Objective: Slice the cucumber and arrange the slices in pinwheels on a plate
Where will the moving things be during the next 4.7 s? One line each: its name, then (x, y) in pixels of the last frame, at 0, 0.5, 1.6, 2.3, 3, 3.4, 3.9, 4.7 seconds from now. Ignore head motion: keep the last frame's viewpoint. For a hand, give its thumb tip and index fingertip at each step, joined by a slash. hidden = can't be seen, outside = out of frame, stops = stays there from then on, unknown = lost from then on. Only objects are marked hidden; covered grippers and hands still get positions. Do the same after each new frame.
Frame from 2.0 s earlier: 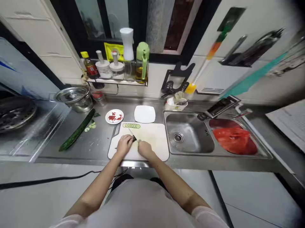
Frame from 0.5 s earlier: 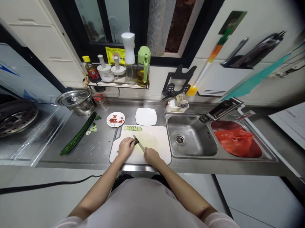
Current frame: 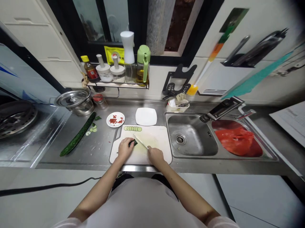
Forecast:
kitchen knife: (144, 145) (148, 145) (155, 148) (156, 143) (155, 144) (155, 143) (155, 142) (157, 139)
short cucumber piece: (132, 144) (132, 141) (134, 144) (132, 144) (117, 134) (117, 131) (116, 135) (116, 135)
cucumber slice: hidden (145, 140) (141, 129) stops
left hand: (133, 142)/(134, 141) (136, 139)/(136, 135) (139, 129)/(140, 128) (136, 141)/(134, 136) (120, 137)/(116, 132) (119, 134)/(117, 130) unknown
right hand: (151, 151)/(149, 151) (151, 150)/(150, 142) (160, 154)/(160, 148) (161, 148)/(161, 145) (160, 149)/(160, 146) (160, 148)/(160, 145) (159, 148)/(159, 145) (161, 145)/(160, 146)

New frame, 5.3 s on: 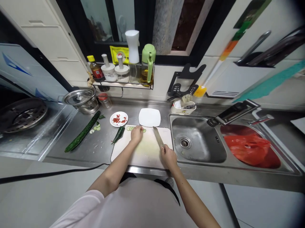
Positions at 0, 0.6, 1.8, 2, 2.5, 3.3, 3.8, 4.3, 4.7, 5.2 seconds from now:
kitchen knife: (160, 141) (158, 141) (150, 153) (150, 153) (149, 154) (148, 153) (148, 153) (150, 154) (148, 153) (148, 151)
cucumber slice: (144, 130) (141, 144) stops
left hand: (141, 131)/(143, 130) (139, 143)/(140, 140) (136, 142)/(137, 140) (136, 141)/(137, 140) (136, 142)/(137, 140) (136, 141)/(137, 140) (136, 141)/(137, 140) (137, 144)/(138, 142) (136, 142)/(139, 142) (136, 141)/(139, 141)
right hand: (163, 148)/(163, 148) (162, 147)/(162, 147) (157, 160)/(156, 161) (157, 161)/(156, 162) (157, 163)/(156, 162) (156, 160)/(153, 159) (155, 160)/(153, 159) (157, 164)/(155, 163) (155, 162)/(153, 160) (158, 158)/(154, 157)

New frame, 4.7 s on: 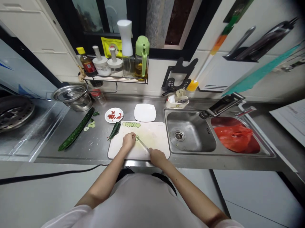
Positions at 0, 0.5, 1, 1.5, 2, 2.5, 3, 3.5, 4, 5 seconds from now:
kitchen knife: (145, 147) (145, 144) (152, 144) (151, 143) (150, 144) (151, 143) (153, 144) (154, 144) (149, 147) (147, 148)
cucumber slice: (137, 138) (137, 138) (138, 138) (129, 132) (125, 131) stops
cucumber slice: (138, 125) (138, 125) (138, 125) (138, 125) (138, 125) (138, 125) (139, 125) (139, 132) (138, 137) (138, 137)
left hand: (133, 137)/(136, 136) (132, 136)/(135, 136) (135, 137)/(135, 137) (127, 132)/(126, 132) (122, 130)/(123, 130) (133, 127)/(132, 125) (137, 126)/(138, 123) (137, 130)/(137, 130) (134, 136)/(136, 135) (134, 136)/(136, 136)
right hand: (152, 154)/(150, 153) (155, 150)/(151, 149) (158, 150)/(157, 151) (156, 149)/(156, 150) (156, 149)/(156, 151) (157, 149)/(157, 150) (159, 150)/(158, 151) (159, 151)/(159, 152) (155, 153)/(154, 154) (155, 156)/(153, 155)

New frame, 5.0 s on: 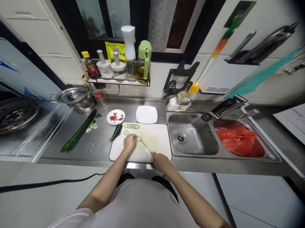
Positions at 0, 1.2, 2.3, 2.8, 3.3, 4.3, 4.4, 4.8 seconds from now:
cucumber slice: (139, 139) (139, 139) (140, 139) (140, 139) (139, 139) (125, 135) stops
left hand: (135, 138)/(137, 138) (135, 138)/(137, 138) (136, 139)/(138, 137) (136, 139)/(138, 137) (136, 139)/(136, 139) (122, 134)/(124, 134) stops

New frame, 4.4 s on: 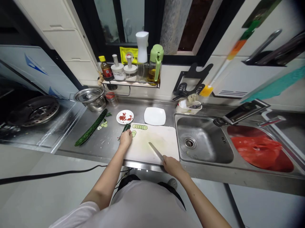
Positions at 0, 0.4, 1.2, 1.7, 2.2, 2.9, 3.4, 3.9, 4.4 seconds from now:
kitchen knife: (158, 153) (158, 152) (162, 146) (163, 147) (162, 147) (161, 148) (154, 152) stops
cucumber slice: (145, 128) (145, 128) (145, 128) (145, 128) (146, 128) (145, 138) stops
left hand: (130, 134)/(132, 134) (130, 134)/(132, 135) (143, 129)/(142, 127) (145, 128)/(145, 126) (145, 128)/(146, 127) (144, 137)/(144, 136) (141, 137)/(142, 137) stops
right hand: (165, 161)/(164, 162) (165, 160)/(163, 161) (165, 154)/(166, 153) (167, 155)/(167, 155) (166, 155)/(166, 155) (166, 156)/(166, 156) (160, 158)/(160, 158) stops

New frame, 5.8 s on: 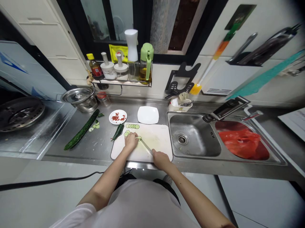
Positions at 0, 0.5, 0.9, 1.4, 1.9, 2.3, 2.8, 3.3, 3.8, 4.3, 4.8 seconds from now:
kitchen knife: (148, 148) (147, 147) (147, 145) (148, 145) (149, 146) (156, 150) (153, 149) stops
cucumber slice: (139, 138) (139, 139) (140, 139) (140, 139) (140, 139) (141, 139) (136, 139) (127, 137) stops
left hand: (137, 138)/(137, 137) (136, 138)/(138, 137) (135, 138)/(138, 137) (135, 138)/(138, 137) (136, 138)/(138, 137) (137, 139)/(138, 138) (133, 139)/(134, 138) (124, 136)/(125, 135) (124, 136)/(125, 136) (135, 129)/(135, 125) (136, 127)/(137, 126)
right hand: (156, 156)/(153, 154) (154, 155)/(152, 153) (156, 153)/(152, 151) (157, 152)/(153, 150) (158, 150)/(155, 150) (162, 156)/(162, 157) (159, 155)/(159, 157) stops

